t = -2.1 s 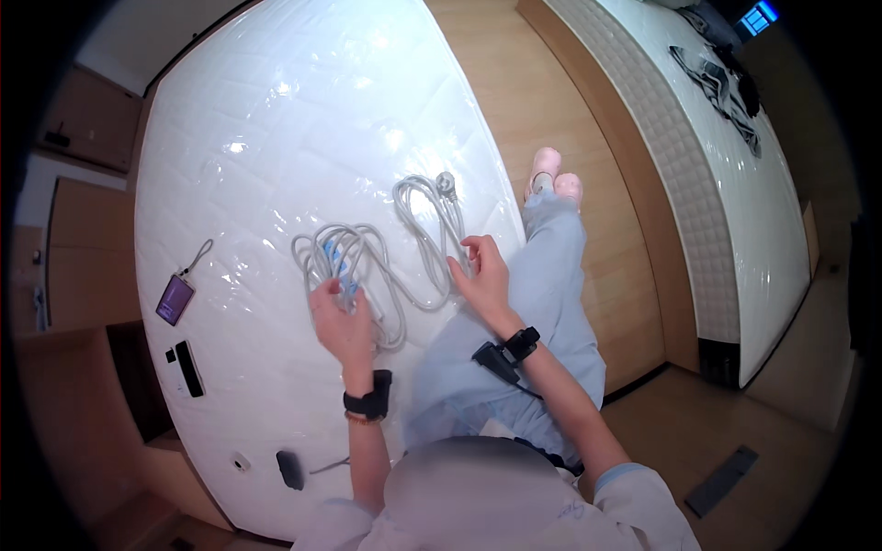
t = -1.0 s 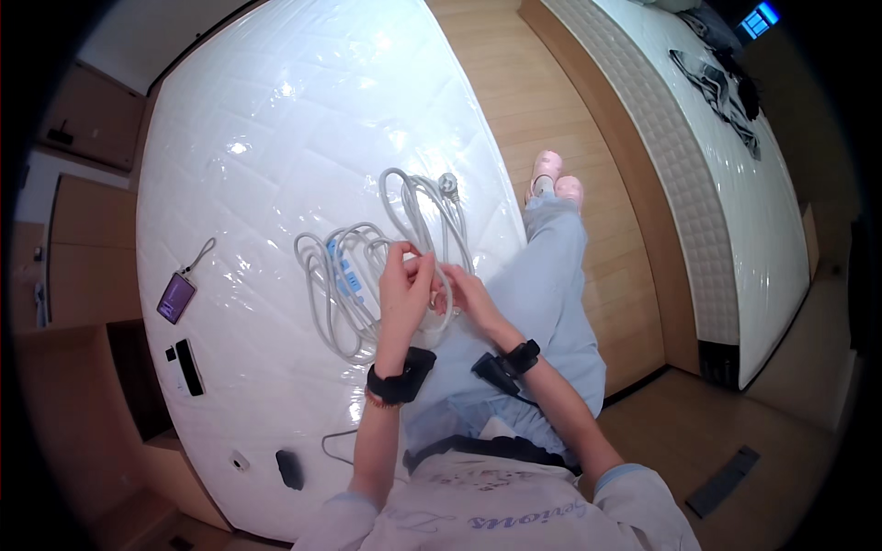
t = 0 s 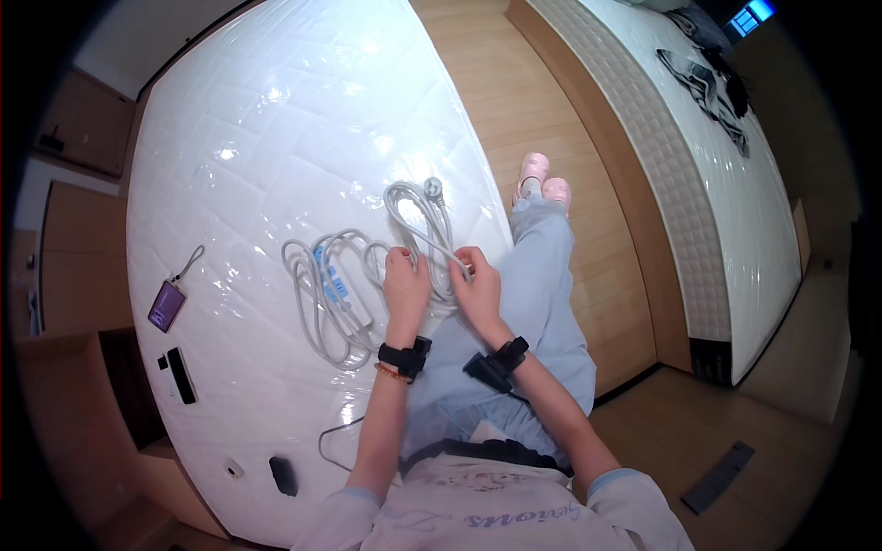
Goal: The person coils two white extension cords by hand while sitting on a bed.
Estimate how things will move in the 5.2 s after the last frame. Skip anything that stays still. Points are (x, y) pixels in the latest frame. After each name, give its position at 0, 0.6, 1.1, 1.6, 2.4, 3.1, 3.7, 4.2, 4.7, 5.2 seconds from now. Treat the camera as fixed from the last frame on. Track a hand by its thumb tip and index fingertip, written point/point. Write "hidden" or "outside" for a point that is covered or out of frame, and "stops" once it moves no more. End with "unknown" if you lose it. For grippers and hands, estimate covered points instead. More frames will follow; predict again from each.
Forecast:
white extension cord with power strip: (383, 253) (388, 255) (382, 244) (387, 250) (385, 256) (381, 266) (382, 270) (389, 248) (403, 230) (405, 234)
left hand: (421, 259)/(410, 253) (398, 280)/(395, 285) (422, 268)/(402, 240) (432, 267)/(430, 250) (384, 287)/(388, 302) (324, 326)/(334, 328) (350, 321)/(345, 313) (422, 278)/(429, 256) (413, 276)/(425, 258) (400, 264)/(394, 241)
right hand: (453, 264)/(457, 257) (451, 265)/(458, 264) (434, 293)/(443, 288) (442, 278)/(451, 286) (435, 280)/(456, 241) (404, 299)/(417, 266) (390, 309)/(394, 305) (417, 283)/(425, 276) (448, 256)/(464, 252) (425, 262)/(442, 226)

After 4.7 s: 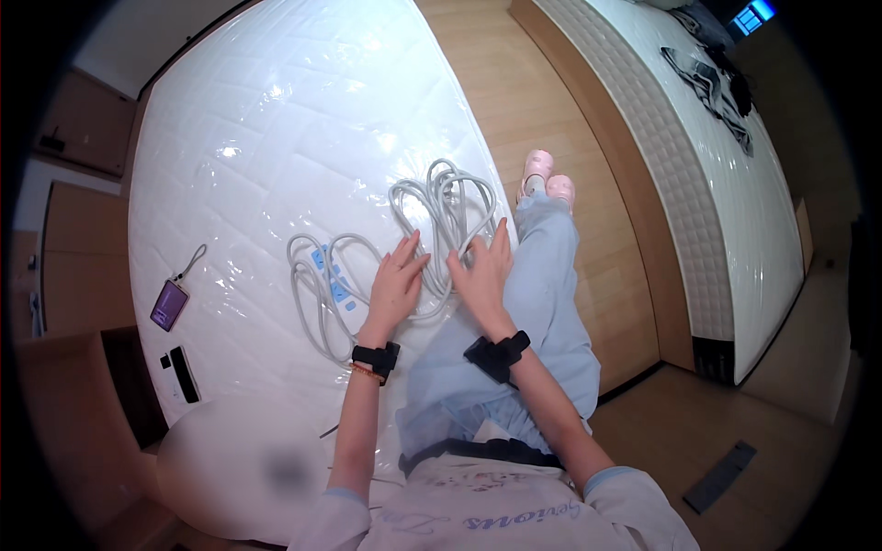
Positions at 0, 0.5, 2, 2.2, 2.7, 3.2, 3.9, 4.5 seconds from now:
left hand: (416, 275)/(427, 257) (403, 263)/(396, 240) (421, 243)/(408, 249) (375, 275)/(364, 280) (429, 266)/(419, 267) (443, 244)/(443, 247) (437, 262)/(431, 262) (389, 290)/(388, 297)
right hand: (451, 255)/(467, 250) (428, 261)/(445, 225) (431, 259)/(457, 217) (436, 258)/(461, 218) (431, 263)/(452, 227) (456, 263)/(453, 233) (457, 260)/(463, 230) (435, 267)/(464, 234)

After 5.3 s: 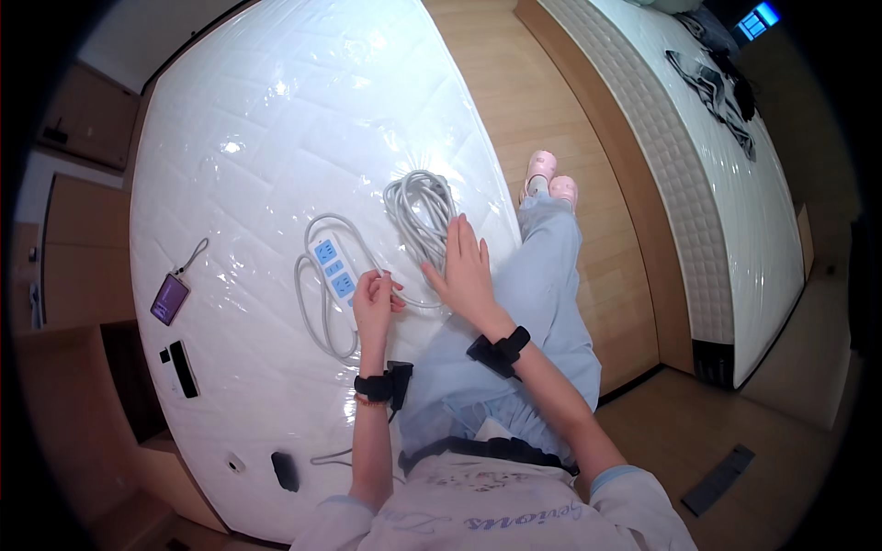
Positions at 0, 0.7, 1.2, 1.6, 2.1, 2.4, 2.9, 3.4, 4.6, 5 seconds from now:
left hand: (388, 274)/(387, 274) (385, 280)/(387, 282) (331, 309)/(329, 310) (408, 285)/(404, 290) (400, 275)/(409, 288) (382, 279)/(391, 286) (424, 264)/(411, 279) (422, 270)/(411, 277) (455, 283)/(451, 266) (384, 297)/(369, 290)
right hand: (432, 263)/(456, 220) (422, 284)/(451, 230) (436, 261)/(452, 226) (429, 263)/(454, 227) (433, 261)/(456, 225) (431, 261)/(454, 228) (433, 256)/(460, 223) (421, 252)/(455, 221) (441, 243)/(456, 220) (430, 257)/(459, 221)

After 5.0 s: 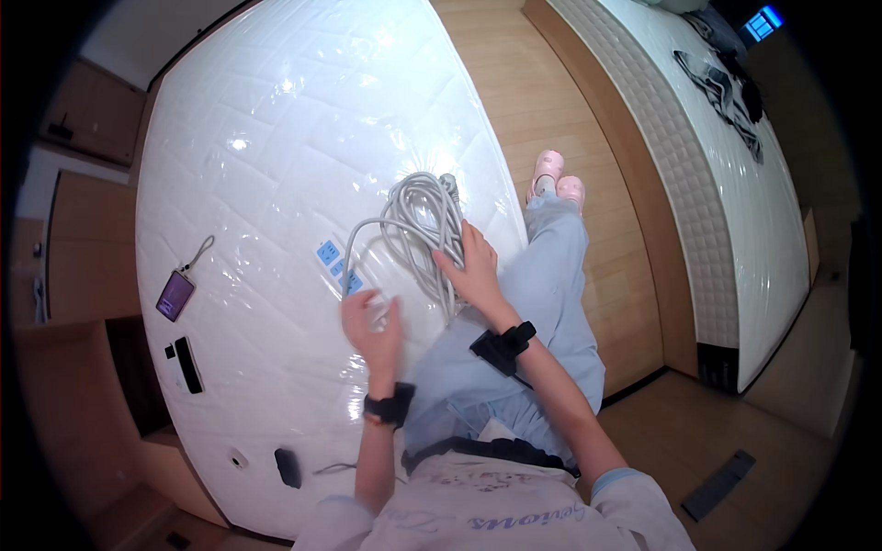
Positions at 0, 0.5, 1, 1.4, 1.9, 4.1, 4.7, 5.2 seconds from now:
white extension cord with power strip: (419, 242) (418, 245) (420, 239) (423, 244) (418, 241) (410, 248) stops
left hand: (389, 298)/(374, 291) (376, 295)/(386, 301) (447, 272)/(444, 265) (424, 275)/(387, 251) (397, 275)/(363, 266) (331, 279)/(292, 271) (385, 327)/(370, 330) (373, 286)/(332, 285)
right hand: (435, 258)/(465, 222) (437, 256)/(464, 223) (454, 240)/(467, 220) (446, 258)/(457, 223) (442, 251)/(465, 216) (424, 275)/(458, 227) (434, 273)/(420, 234) (376, 323)/(372, 299)

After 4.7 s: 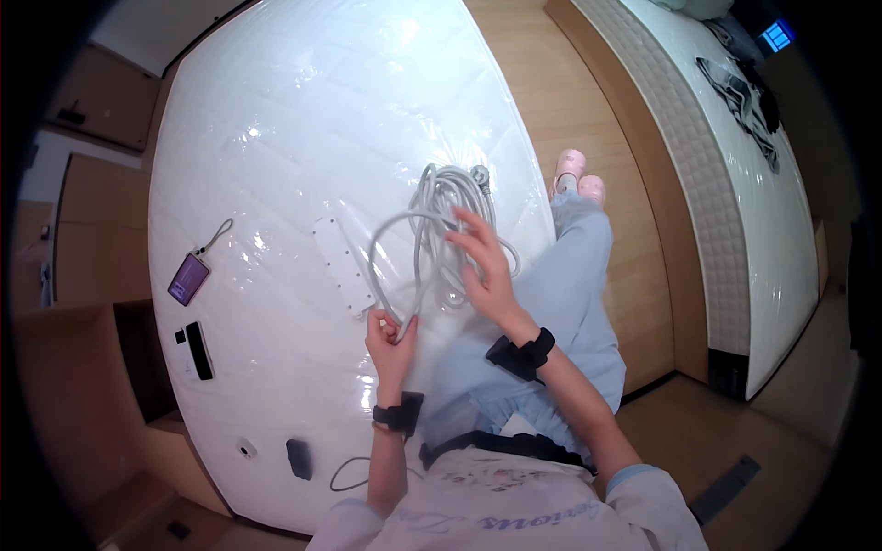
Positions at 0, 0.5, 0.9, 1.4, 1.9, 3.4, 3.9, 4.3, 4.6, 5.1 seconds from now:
left hand: (410, 318)/(394, 320) (400, 276)/(357, 273) (390, 267)/(329, 270) (388, 264)/(345, 254) (437, 257)/(424, 265) (408, 257)/(414, 263) (402, 280)/(365, 274) (410, 272)/(383, 272) (395, 297)/(372, 307) (431, 307)/(416, 294)
right hand: (467, 265)/(456, 225) (401, 313)/(397, 289) (397, 312)/(396, 299) (438, 269)/(447, 256) (458, 264)/(462, 255) (438, 296)/(434, 252) (413, 290)/(418, 282) (433, 287)/(433, 281) (429, 290)/(434, 286) (438, 277)/(436, 262)

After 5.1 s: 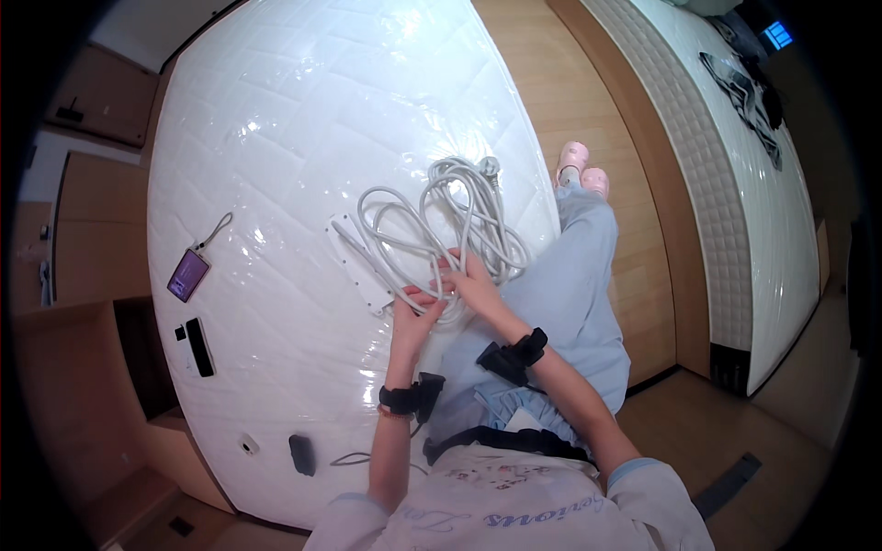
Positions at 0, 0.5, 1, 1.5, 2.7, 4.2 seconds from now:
left hand: (439, 301)/(423, 287) (405, 257)/(403, 249) (398, 269)/(389, 257) (372, 263)/(376, 263) (399, 275)/(399, 258) (396, 257)/(394, 263)
right hand: (446, 271)/(444, 255) (444, 286)/(441, 273) (445, 304)/(444, 278) (447, 281)/(464, 245) (438, 286)/(421, 284) (477, 262)/(485, 260)

